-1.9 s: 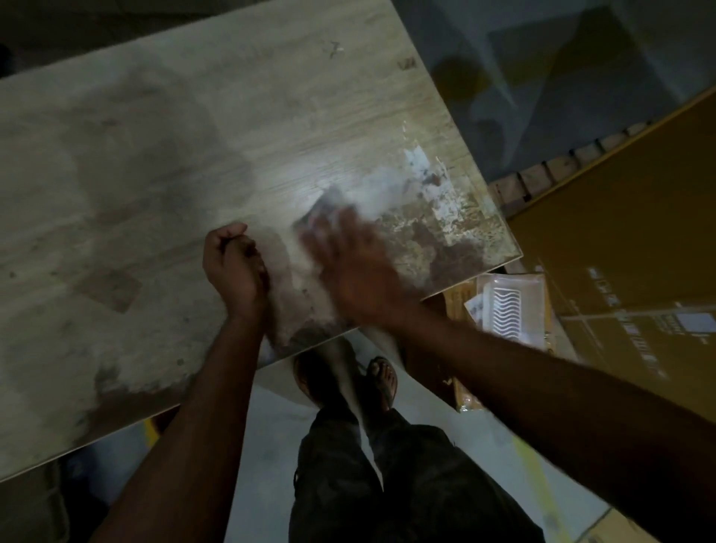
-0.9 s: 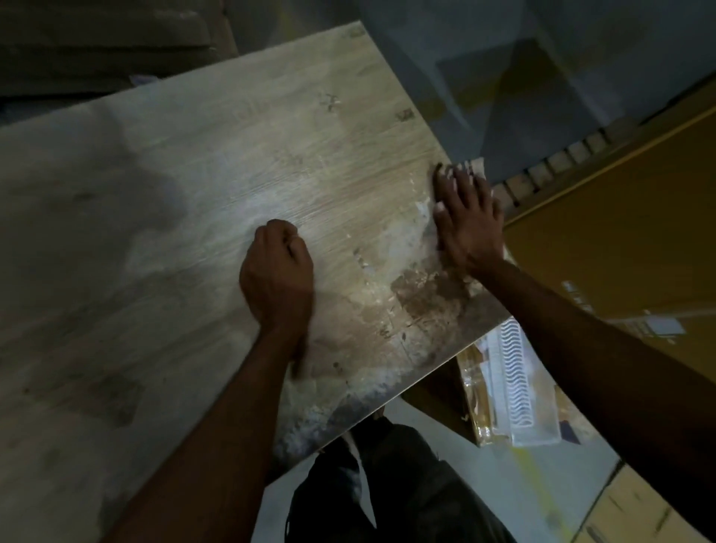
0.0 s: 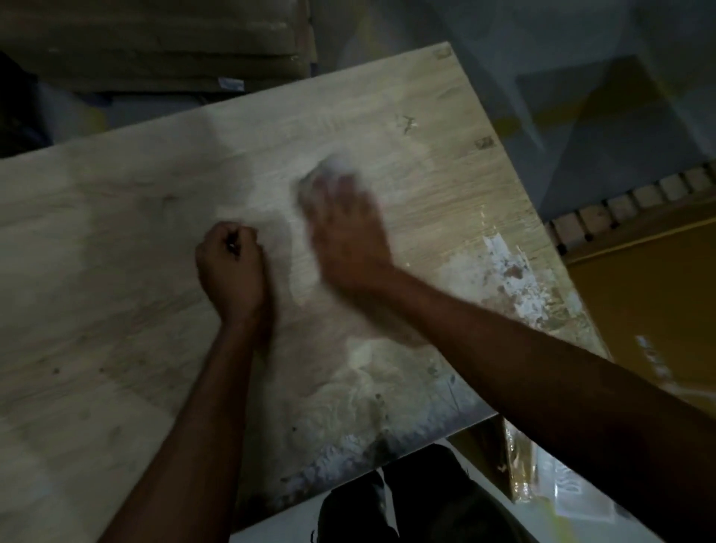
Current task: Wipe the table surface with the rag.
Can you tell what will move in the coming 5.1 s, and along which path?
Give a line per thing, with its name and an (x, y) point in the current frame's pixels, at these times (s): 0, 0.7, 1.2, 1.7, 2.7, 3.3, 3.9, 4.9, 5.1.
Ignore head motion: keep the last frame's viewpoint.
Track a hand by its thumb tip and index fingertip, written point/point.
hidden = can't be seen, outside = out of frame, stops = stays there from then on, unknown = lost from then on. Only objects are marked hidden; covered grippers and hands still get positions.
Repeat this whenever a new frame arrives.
purple and white striped rag: (329, 188) (455, 141) (256, 155) (228, 89) (442, 49) (455, 102) (258, 201) (270, 418) (421, 351)
left hand: (239, 235)/(246, 233) (326, 194)/(327, 189) (197, 216)/(192, 210) (199, 213)/(194, 206) (282, 199)/(278, 181) (311, 185)/(308, 169) (201, 199)/(216, 205) (191, 347)/(191, 359) (226, 406)/(230, 418)
right hand: (314, 225)/(314, 183) (418, 173)/(430, 138) (252, 201)/(236, 160) (218, 123)/(209, 84) (405, 77)/(409, 42) (442, 131)/(438, 99) (281, 223)/(257, 198) (291, 451)/(272, 403) (396, 379)/(408, 336)

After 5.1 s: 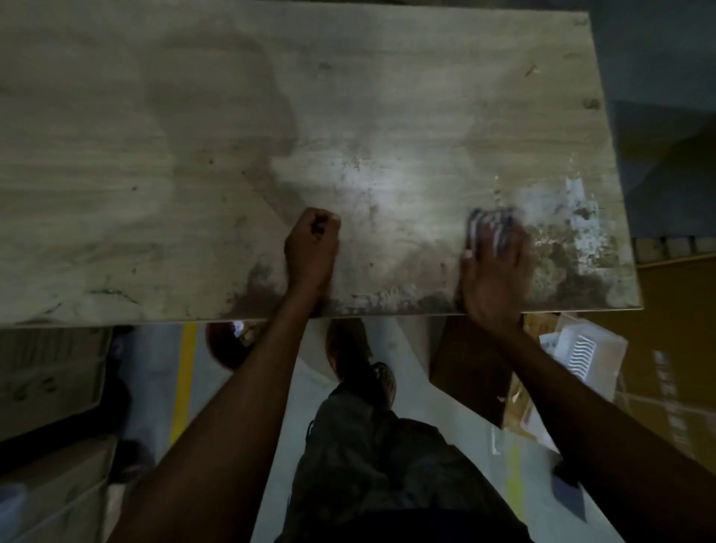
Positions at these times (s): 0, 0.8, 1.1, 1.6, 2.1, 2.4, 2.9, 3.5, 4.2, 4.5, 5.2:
purple and white striped rag: (493, 235) (357, 240) (190, 234) outside (72, 174) (96, 168) (197, 162) outside (334, 35) (272, 168) (347, 175)
left hand: (335, 221)/(335, 230) (173, 258)/(180, 261) (99, 245)/(108, 252) outside outside (13, 260)/outside (154, 150)/(125, 130) (171, 122)/(144, 103) (248, 164)/(236, 131) (234, 160)/(232, 131) (194, 205)/(187, 176)
right hand: (465, 251)/(484, 224) (320, 260)/(339, 227) (190, 263)/(186, 231) outside (63, 205)/(66, 171) (92, 195)/(88, 161) (209, 201)/(193, 160) (203, 29)/outside (331, 44)/(337, 21) (286, 190)/(265, 162) (325, 209)/(332, 176)

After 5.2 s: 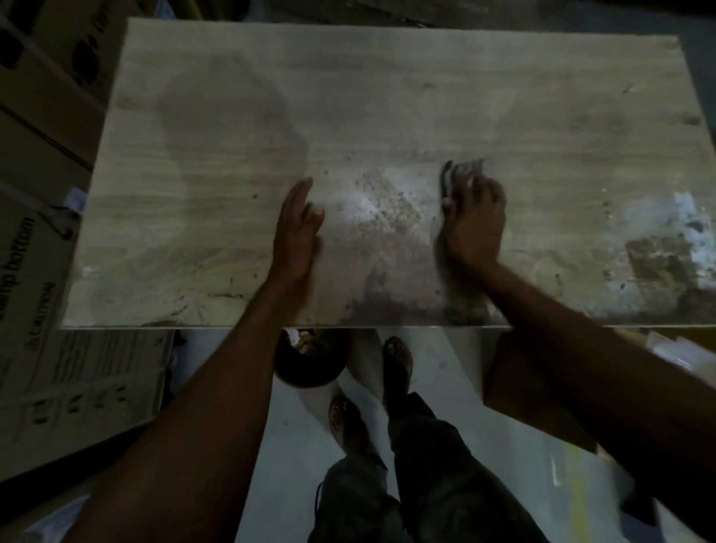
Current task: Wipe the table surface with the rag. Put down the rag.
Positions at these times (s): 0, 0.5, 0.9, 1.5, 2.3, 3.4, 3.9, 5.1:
purple and white striped rag: (465, 185) (419, 221) (525, 94) (544, 80) (609, 175) outside outside outside
left hand: (320, 212)/(311, 184) (311, 226)/(288, 197) (355, 188)/(343, 170) (439, 122)/(423, 97) (478, 231)/(442, 189) unknown
right hand: (441, 217)/(446, 186) (424, 213)/(412, 197) (573, 64)/(507, 71) (553, 71)/(529, 54) (607, 166)/(642, 163) outside outside outside

